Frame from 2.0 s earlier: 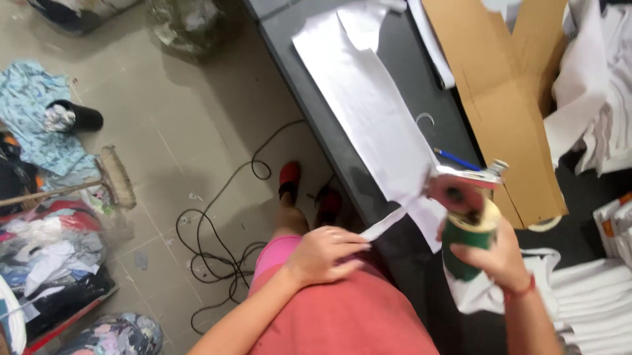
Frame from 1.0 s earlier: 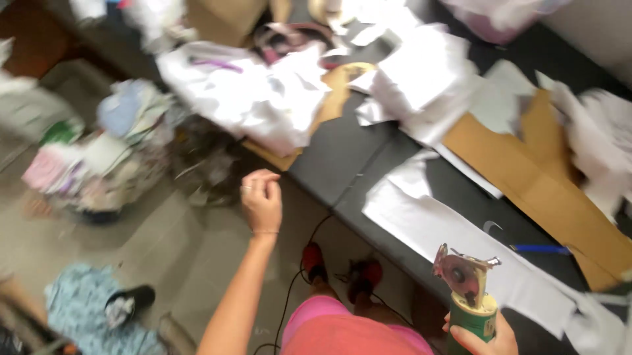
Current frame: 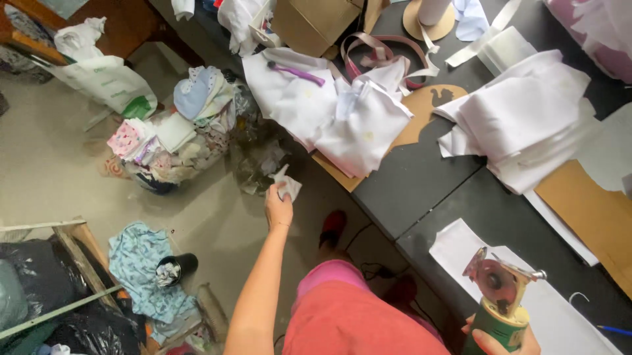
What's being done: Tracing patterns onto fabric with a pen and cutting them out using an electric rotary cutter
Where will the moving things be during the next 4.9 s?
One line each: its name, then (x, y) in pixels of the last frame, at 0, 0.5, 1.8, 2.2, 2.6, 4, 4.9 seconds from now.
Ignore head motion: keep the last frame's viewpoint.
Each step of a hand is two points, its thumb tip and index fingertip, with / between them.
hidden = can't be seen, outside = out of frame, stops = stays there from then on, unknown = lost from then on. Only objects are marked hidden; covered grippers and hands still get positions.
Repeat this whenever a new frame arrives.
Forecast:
green electric rotary cutter: (501, 311) (427, 199) (409, 184) stops
long white cut garment panel: (538, 301) (538, 301) (525, 316) (522, 312) (537, 301) outside outside
left hand: (286, 196)/(284, 188) (297, 190)/(302, 182) (474, 253)/(459, 235) (471, 238)/(458, 235) (535, 239)/(512, 248) outside outside
right hand: (475, 334)/(479, 318) (401, 200)/(438, 205) outside outside outside outside outside

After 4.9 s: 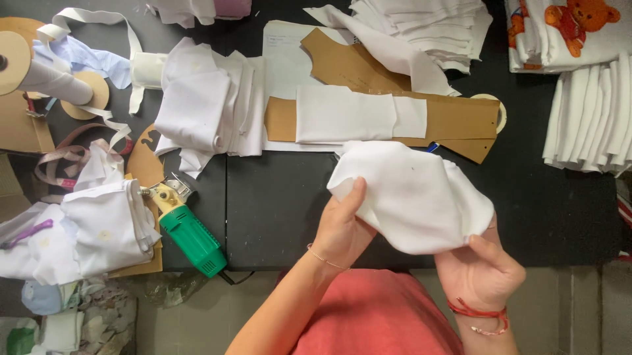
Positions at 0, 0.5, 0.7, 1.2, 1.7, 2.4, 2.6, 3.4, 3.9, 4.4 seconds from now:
white fabric offcut with trailing strips: (415, 197) (351, 203) (345, 211) (345, 215) (286, 219) (305, 232) (299, 231) (328, 224) (332, 214) (348, 203)
folded white fabric with yellow spot: (193, 101) (193, 101) (193, 101) (193, 101) (193, 101) (193, 101) (193, 101) (191, 101) (186, 110) (204, 179)
left hand: (359, 181)/(383, 164) (291, 208)/(278, 193) (298, 219)/(277, 207) (297, 229)/(289, 224) (243, 245)/(250, 220) (254, 252)/(254, 240) (241, 248)/(241, 240) (177, 125)/(188, 130) (172, 136)/(171, 130) (160, 207)/(181, 174)
right hand: (474, 237)/(472, 199) (429, 223)/(447, 207) (404, 234)/(417, 220) (358, 215)/(361, 206) (292, 240)/(286, 204) (302, 251)/(301, 243) (296, 249)/(296, 236) (314, 233)/(328, 234) (321, 219)/(336, 221) (338, 203)/(349, 205)

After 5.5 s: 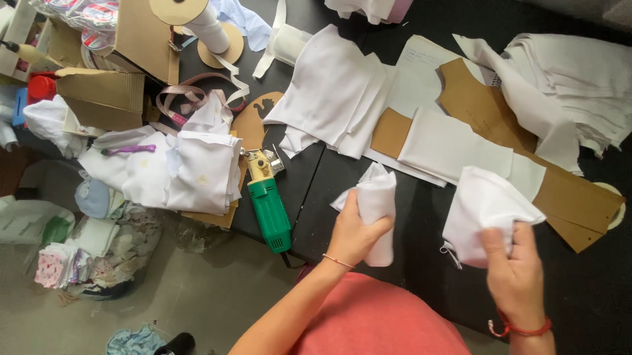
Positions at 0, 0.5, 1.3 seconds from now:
white fabric offcut with trailing strips: (486, 215) (447, 275) (457, 279)
folded white fabric with yellow spot: (375, 212) (450, 229) (465, 230)
white fabric remnant with curved edge: (321, 87) (321, 87) (333, 79)
left hand: (390, 221)/(374, 205) (353, 147)/(356, 115) (304, 68)/(302, 76)
right hand: (485, 233)/(490, 231) (473, 240)/(472, 223) (481, 242)/(484, 223)

